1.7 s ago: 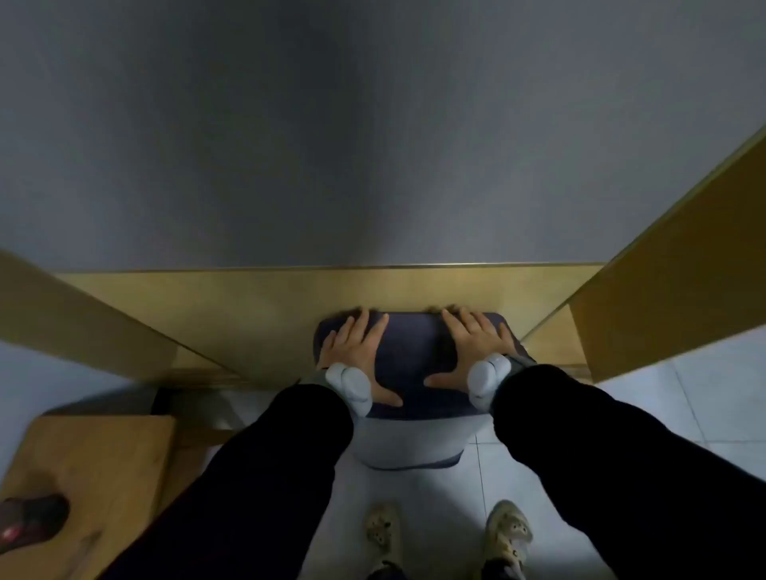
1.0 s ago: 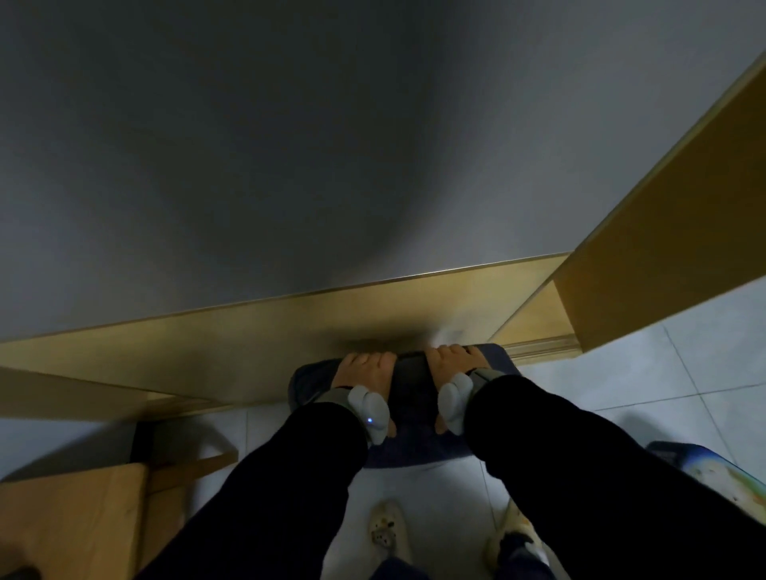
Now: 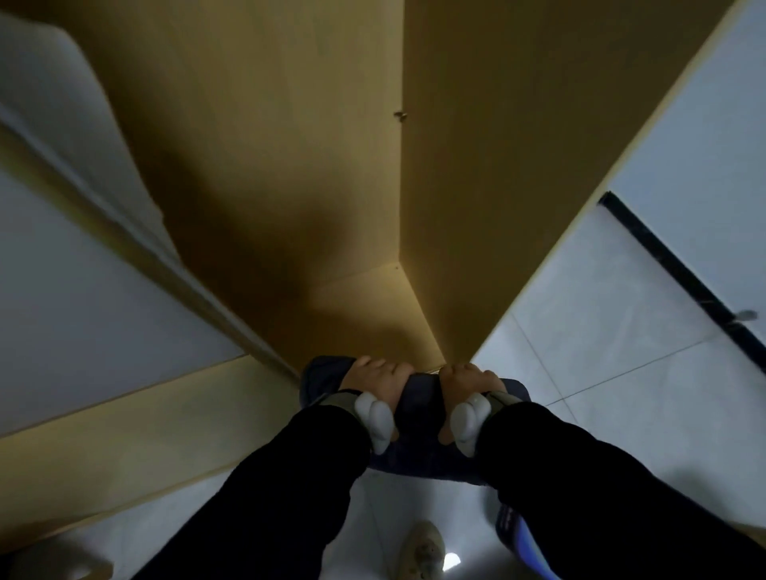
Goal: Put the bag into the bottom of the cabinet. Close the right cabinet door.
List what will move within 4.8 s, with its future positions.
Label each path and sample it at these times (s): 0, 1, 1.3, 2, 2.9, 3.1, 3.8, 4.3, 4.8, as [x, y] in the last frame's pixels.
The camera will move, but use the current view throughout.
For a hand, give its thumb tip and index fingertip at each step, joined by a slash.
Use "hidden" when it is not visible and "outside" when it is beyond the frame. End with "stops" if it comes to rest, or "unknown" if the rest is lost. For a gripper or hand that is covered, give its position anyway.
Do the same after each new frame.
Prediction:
navy and gray fabric bag: [416, 425] [406, 220] [405, 219] [418, 211] [333, 285] stops
wooden sliding door with gray band: [78, 311] [78, 311] [78, 311] [78, 311] [78, 311] [78, 311] outside outside outside
right hand: [445, 394]/[446, 375] [427, 184]/[453, 200] [409, 180]/[418, 189] [427, 191]/[453, 168] [410, 155]/[458, 93] [296, 116]/[358, 47] outside outside outside

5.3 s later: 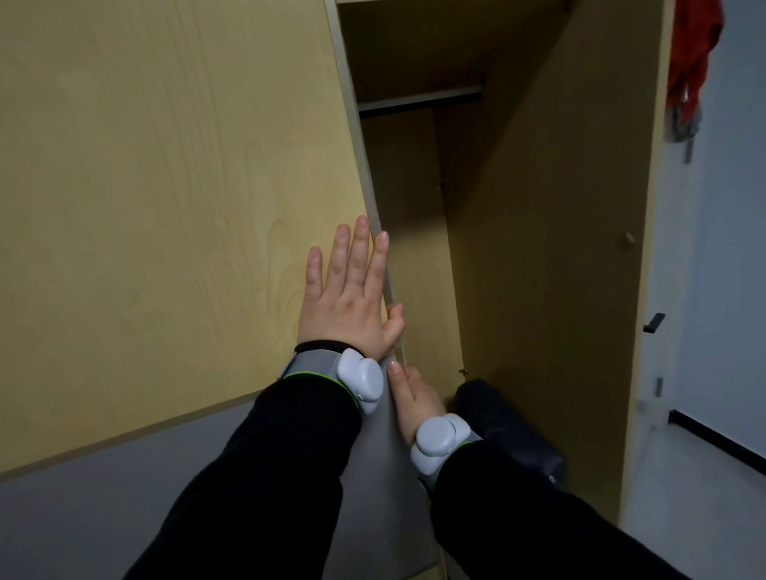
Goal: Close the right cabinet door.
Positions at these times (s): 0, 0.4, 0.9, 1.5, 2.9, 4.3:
wooden sliding door with gray band: [177, 305] [222, 295] [280, 281] [346, 268] [458, 236] [337, 259]
left hand: [395, 303]/[371, 227] [429, 292]/[410, 218] [477, 277]/[464, 205] [533, 260]/[522, 191] [640, 230]/[616, 170] [556, 242]/[510, 146]
right hand: [393, 358]/[389, 374] [426, 346]/[419, 362] [467, 333]/[454, 348] [515, 317]/[498, 334] [613, 287]/[630, 336] [554, 246]/[586, 195]

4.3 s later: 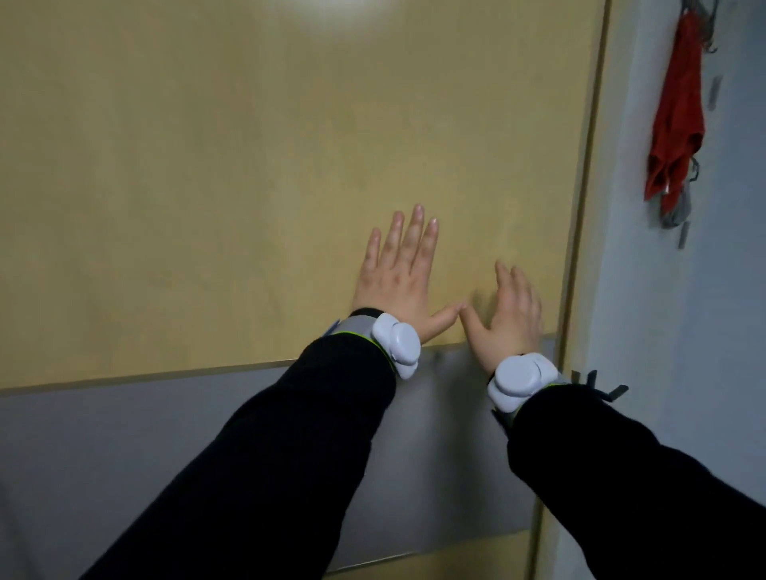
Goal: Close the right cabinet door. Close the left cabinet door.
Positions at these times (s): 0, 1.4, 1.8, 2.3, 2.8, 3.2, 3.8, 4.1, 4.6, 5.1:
wooden sliding door with gray band: [281, 275] outside hidden hidden hidden hidden hidden hidden hidden hidden
left hand: [457, 295]/[428, 213] outside outside outside outside outside outside outside outside outside
right hand: [460, 298]/[499, 261] outside outside outside outside outside outside outside outside outside

